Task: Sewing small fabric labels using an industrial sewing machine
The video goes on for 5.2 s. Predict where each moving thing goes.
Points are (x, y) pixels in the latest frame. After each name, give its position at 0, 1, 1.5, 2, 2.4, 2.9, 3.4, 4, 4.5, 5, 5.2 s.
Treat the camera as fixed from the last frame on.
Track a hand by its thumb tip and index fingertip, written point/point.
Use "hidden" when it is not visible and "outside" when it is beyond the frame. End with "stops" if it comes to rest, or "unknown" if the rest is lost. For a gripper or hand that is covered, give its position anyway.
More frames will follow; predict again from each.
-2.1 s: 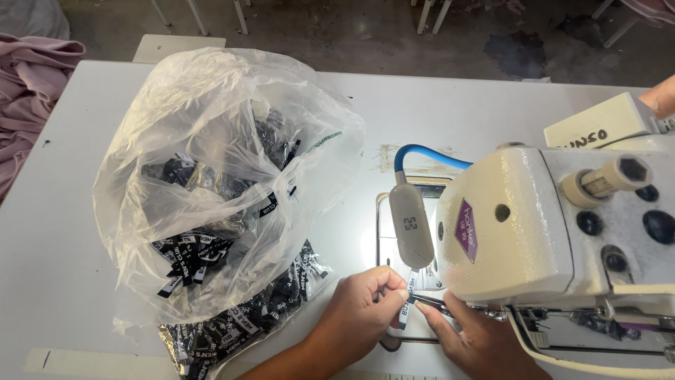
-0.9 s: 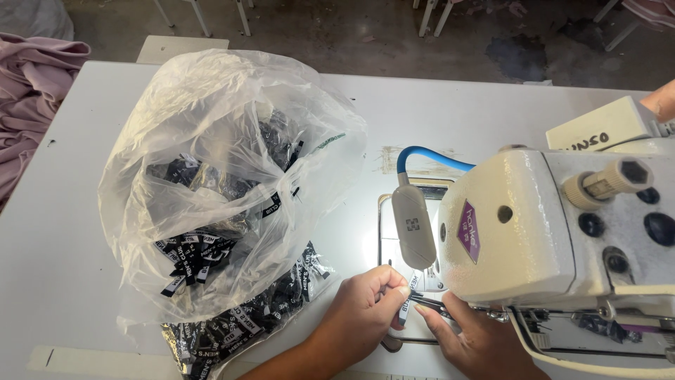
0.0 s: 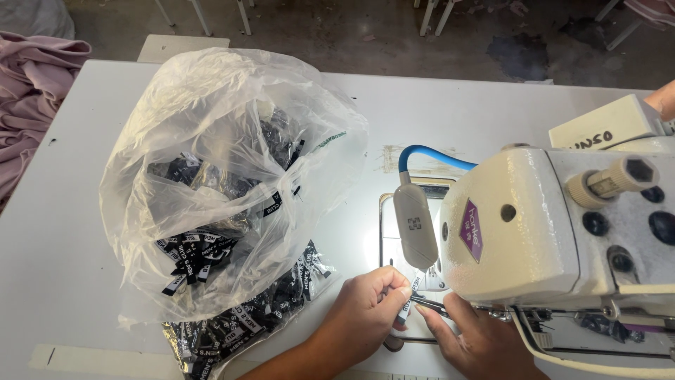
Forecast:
black thread snips: (436, 306) (438, 303) (438, 302) (437, 303) (437, 303) (437, 304) (436, 305) (435, 305) (433, 305) (454, 314) (453, 308)
left hand: (406, 288)/(402, 305) (407, 293)/(407, 306) (404, 293)/(406, 304) (405, 293)/(408, 304) (405, 294)/(407, 305) (405, 296)/(406, 308) (402, 296)/(405, 309) (402, 295)/(405, 308) (404, 295)/(406, 306) (411, 295)/(413, 306) (417, 300)/(417, 307)
right hand: (422, 305)/(462, 322) (425, 300)/(465, 318) (426, 300)/(462, 311) (427, 300)/(467, 316) (427, 301)/(465, 315) (427, 302)/(465, 316) (423, 303)/(464, 319) (422, 305)/(461, 321) (424, 306)/(460, 327) (423, 316)/(426, 289) (431, 307)/(429, 302)

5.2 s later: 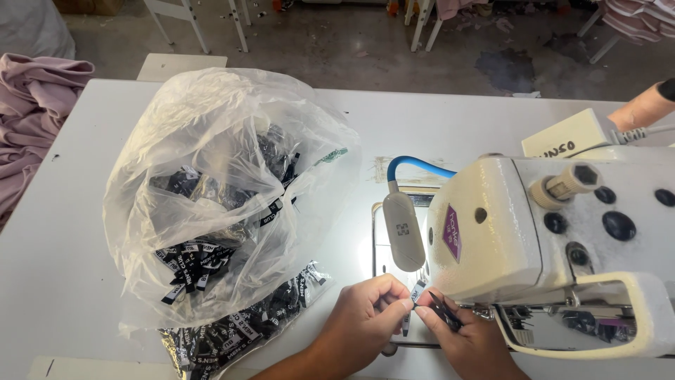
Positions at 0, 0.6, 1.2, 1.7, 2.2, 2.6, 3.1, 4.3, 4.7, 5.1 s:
black and white fabric label with small black tab: (412, 305) (411, 307) (417, 320) (403, 297) (405, 299) (405, 300) (419, 308) (405, 305) stops
black thread snips: (445, 313) (446, 319) (445, 345) (437, 332) (430, 308) (438, 308) (449, 313) (433, 312) stops
left hand: (409, 304)/(409, 311) (405, 302)/(402, 314) (411, 314)/(410, 323) (399, 285)/(393, 297) (399, 290)/(396, 301) (401, 290)/(399, 300) (414, 315)/(411, 320) (402, 300)/(401, 313) stops
right hand: (424, 313)/(422, 308) (425, 311)/(425, 310) (425, 321)/(423, 326) (412, 332)/(426, 329) (421, 311)/(431, 308) (429, 309)/(433, 297) (430, 309)/(424, 312) (424, 321)/(442, 293) (422, 322)/(446, 305) (421, 318)/(443, 306)

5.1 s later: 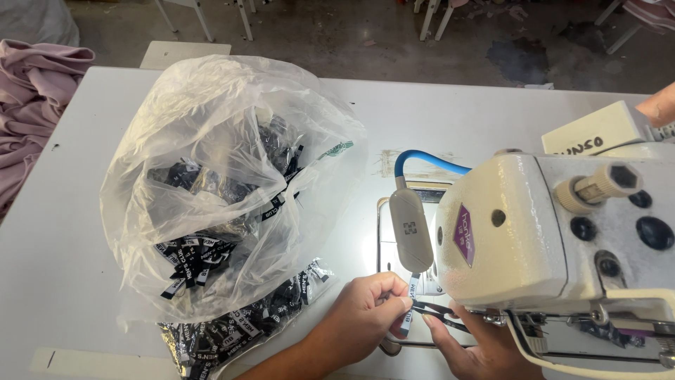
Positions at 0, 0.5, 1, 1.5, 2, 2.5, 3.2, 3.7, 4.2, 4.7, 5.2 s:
right hand: (427, 318)/(451, 306) (427, 318)/(457, 319) (426, 319)/(457, 318) (433, 312)/(450, 302) (428, 318)/(458, 316) (429, 313)/(454, 309) (428, 317)/(452, 311) (429, 320)/(456, 312) (427, 317)/(458, 320) (431, 317)/(456, 317) (429, 318)/(450, 308)

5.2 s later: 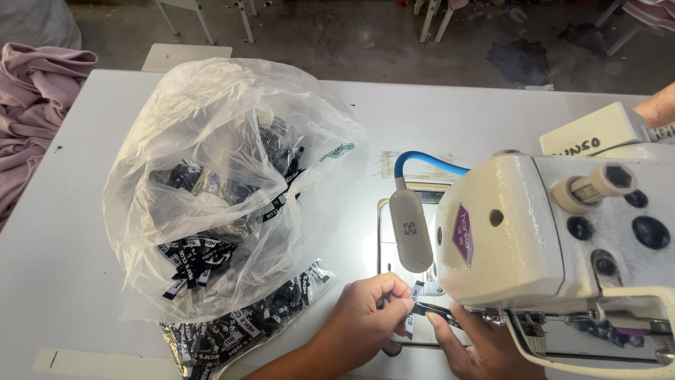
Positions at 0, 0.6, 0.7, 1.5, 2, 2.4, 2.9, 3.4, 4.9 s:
black and white fabric label with small black tab: (412, 307) (414, 309) (414, 309) (424, 333) (421, 300) (423, 305) (422, 299) (427, 298) (419, 300)
black thread snips: (440, 313) (441, 314) (442, 314) (458, 369) (452, 312) (454, 302) (450, 317) (445, 320) (452, 309)
left hand: (408, 303)/(408, 312) (409, 305)/(411, 315) (411, 303)/(410, 313) (416, 324)/(421, 333) (417, 308)/(410, 309) (410, 316)/(410, 322) (411, 306)/(410, 313) (418, 311)/(410, 315) (412, 303)/(412, 313)
right hand: (432, 318)/(454, 308) (433, 321)/(461, 317) (434, 317)/(451, 312) (445, 341)/(458, 351) (430, 302)/(435, 309) (435, 304)/(436, 315) (426, 307)/(431, 312) (428, 312)/(440, 325) (429, 302)/(426, 302)

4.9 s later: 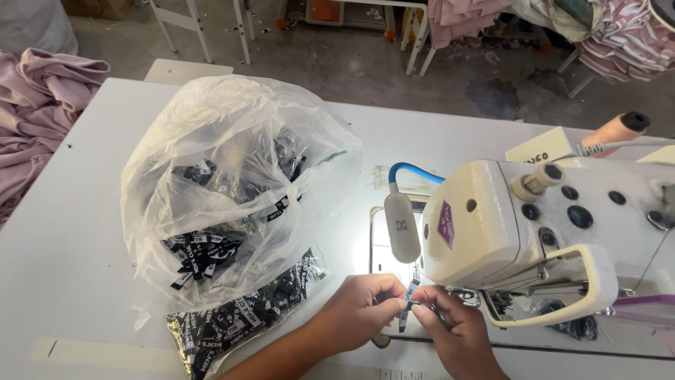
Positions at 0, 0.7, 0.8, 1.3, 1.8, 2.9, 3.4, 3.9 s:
right hand: (417, 308)/(414, 308) (417, 321)/(433, 306) (412, 312)/(429, 301) (411, 315)/(436, 325) (413, 313)/(441, 329) (415, 310)/(439, 321) (411, 310)/(449, 328) (414, 309)/(443, 324)

